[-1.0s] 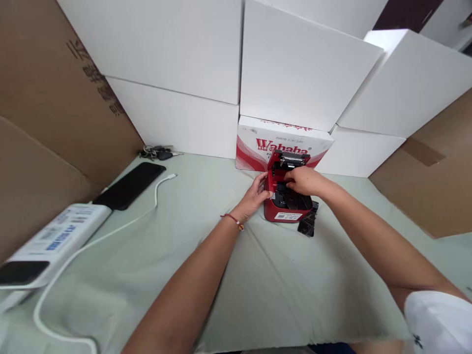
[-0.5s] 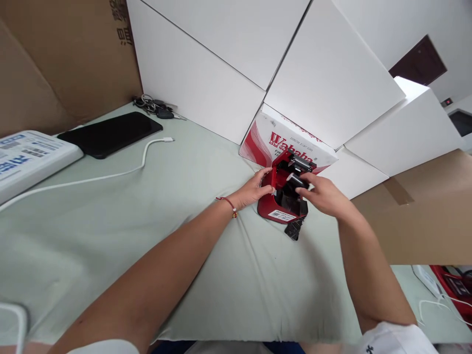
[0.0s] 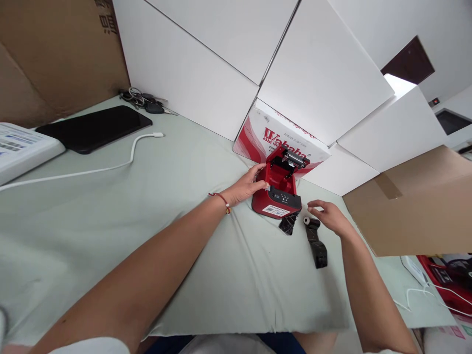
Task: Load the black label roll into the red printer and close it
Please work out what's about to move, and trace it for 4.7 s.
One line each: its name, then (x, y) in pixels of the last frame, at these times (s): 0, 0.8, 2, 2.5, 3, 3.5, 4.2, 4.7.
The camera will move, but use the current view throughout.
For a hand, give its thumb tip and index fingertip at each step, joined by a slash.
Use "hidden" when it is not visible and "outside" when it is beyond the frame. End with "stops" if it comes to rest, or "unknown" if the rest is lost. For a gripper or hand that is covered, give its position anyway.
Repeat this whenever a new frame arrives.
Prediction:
black label roll: (288, 222) (284, 182) (281, 185) hidden hidden hidden (277, 187) (280, 185)
left hand: (268, 185)/(269, 165) (268, 185)/(269, 166) (276, 156)/(273, 142) (273, 162)/(276, 164) (268, 184)/(277, 174) (271, 185)/(267, 154) (273, 187)/(269, 157) (271, 185)/(269, 162)
right hand: (307, 209)/(303, 207) (287, 185)/(280, 177) (282, 218)/(284, 198) (282, 221)/(287, 200) (281, 221)/(287, 201) (283, 219)/(286, 201) (288, 216)/(283, 204) (279, 188)/(273, 181)

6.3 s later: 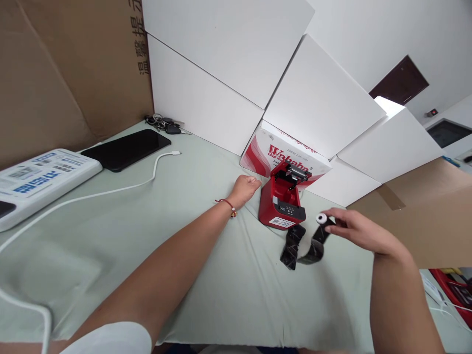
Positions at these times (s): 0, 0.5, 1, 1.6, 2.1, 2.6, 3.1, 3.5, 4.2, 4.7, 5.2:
black label roll: (322, 229) (289, 197) (285, 200) (289, 199) (292, 201) (291, 200) (290, 199) (289, 198) (287, 200) (323, 222) (322, 263)
left hand: (262, 181)/(248, 186) (260, 191)/(250, 191) (259, 195)/(252, 192) (265, 177)/(259, 181) (284, 166)/(284, 182) (283, 188)/(280, 197) (276, 200)/(271, 168) (275, 199)/(272, 173) (274, 200)/(275, 178) stops
right hand: (326, 227)/(318, 222) (287, 196)/(280, 187) (291, 193)/(286, 189) (291, 228)/(290, 214) (290, 229)/(289, 214) (290, 230)/(289, 214) (291, 229)/(290, 214) (297, 222)/(290, 216) (278, 198)/(279, 192) (323, 216)/(318, 215) (297, 232)/(290, 222)

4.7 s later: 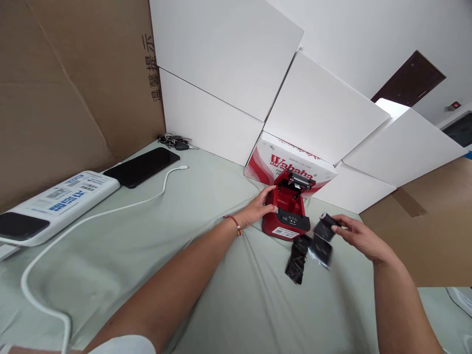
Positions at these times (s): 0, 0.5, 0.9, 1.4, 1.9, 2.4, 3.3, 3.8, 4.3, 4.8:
black label roll: (324, 233) (325, 263) stops
black label roll: (298, 256) (299, 252) (320, 253) (287, 202) (285, 209) (291, 206) (293, 211) (291, 210) (288, 209) (286, 209)
left hand: (277, 209)/(277, 187) (278, 209)/(278, 187) (278, 209)/(278, 187) (278, 209)/(279, 188) (278, 208)/(279, 187) (277, 207)/(278, 188) (288, 186)/(291, 196) (282, 195)/(288, 207) (278, 209)/(275, 178) (279, 209)/(276, 183)
right hand: (329, 226)/(325, 224) (303, 242)/(296, 232) (325, 249)/(316, 244) (290, 205)/(284, 198) (284, 216)/(279, 204) (294, 239)/(292, 223) stops

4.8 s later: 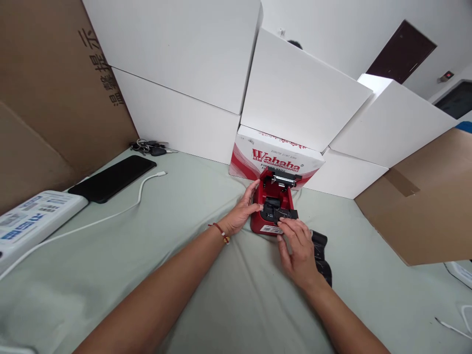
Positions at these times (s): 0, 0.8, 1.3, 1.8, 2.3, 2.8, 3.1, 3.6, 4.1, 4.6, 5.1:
black label roll: (320, 252) (320, 252) (320, 252) (315, 251) (283, 205) (280, 206) (270, 207) (274, 206) (275, 206) hidden hidden
black label roll: (272, 205) (273, 198) (285, 247) (280, 256) stops
left hand: (264, 206)/(261, 179) (263, 207)/(263, 183) (263, 207)/(263, 183) (263, 206)/(264, 184) (263, 206)/(263, 184) (262, 206)/(263, 185) (263, 206)/(263, 185) (261, 202)/(264, 185) (266, 169)/(273, 171) (257, 195)/(270, 199) (265, 199)/(272, 203)
right hand: (283, 237)/(277, 223) (283, 204)/(278, 198) (298, 232)/(294, 228) (320, 245)/(316, 238) (286, 204)/(279, 199) (277, 201)/(272, 198) (282, 219)/(279, 206) (282, 232)/(280, 215) stops

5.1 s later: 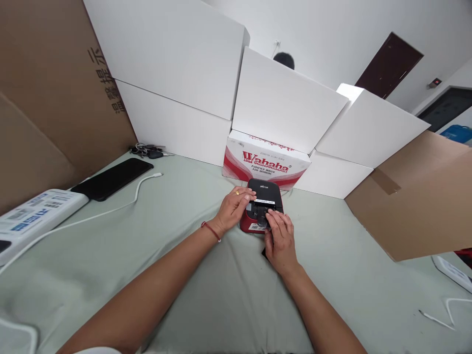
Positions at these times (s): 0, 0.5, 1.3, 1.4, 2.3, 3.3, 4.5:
black label roll: hidden hidden (260, 203) (260, 203) (312, 214) (297, 236) (297, 236)
black label roll: (264, 253) (264, 253) (264, 253) (264, 253) (264, 253) (282, 244) (254, 200)
left hand: (252, 195)/(260, 201) (250, 201)/(248, 176) (252, 203)/(251, 182) stops
right hand: (271, 230)/(266, 212) (270, 229)/(266, 212) (275, 224)/(267, 216) (276, 212)/(271, 207) (319, 209)/(320, 207) (286, 241)/(283, 238) (260, 235)/(251, 218)

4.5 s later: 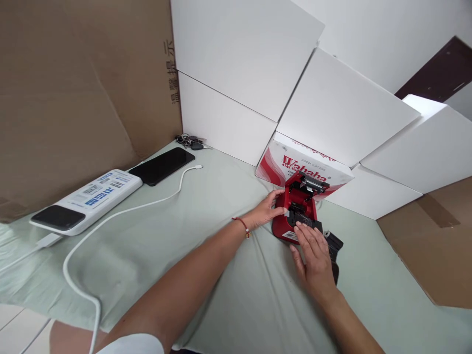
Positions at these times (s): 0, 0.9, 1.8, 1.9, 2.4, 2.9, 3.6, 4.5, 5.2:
black label roll: (298, 211) (304, 213) (301, 214) (301, 214) (299, 214) (295, 212) (296, 210) (345, 284) (303, 261)
left hand: (289, 211)/(288, 192) (300, 176)/(302, 184) (287, 213)/(287, 181) (288, 214)/(284, 181) (288, 213)/(287, 187) (289, 214)/(290, 191) (289, 213)/(291, 195) stops
right hand: (296, 247)/(291, 229) (300, 253)/(289, 240) (300, 253)/(291, 244) (300, 252)/(291, 243) (321, 214)/(312, 210) (305, 212)/(298, 209) (302, 216)/(297, 212) (368, 286)/(339, 277) (333, 244)/(329, 232)

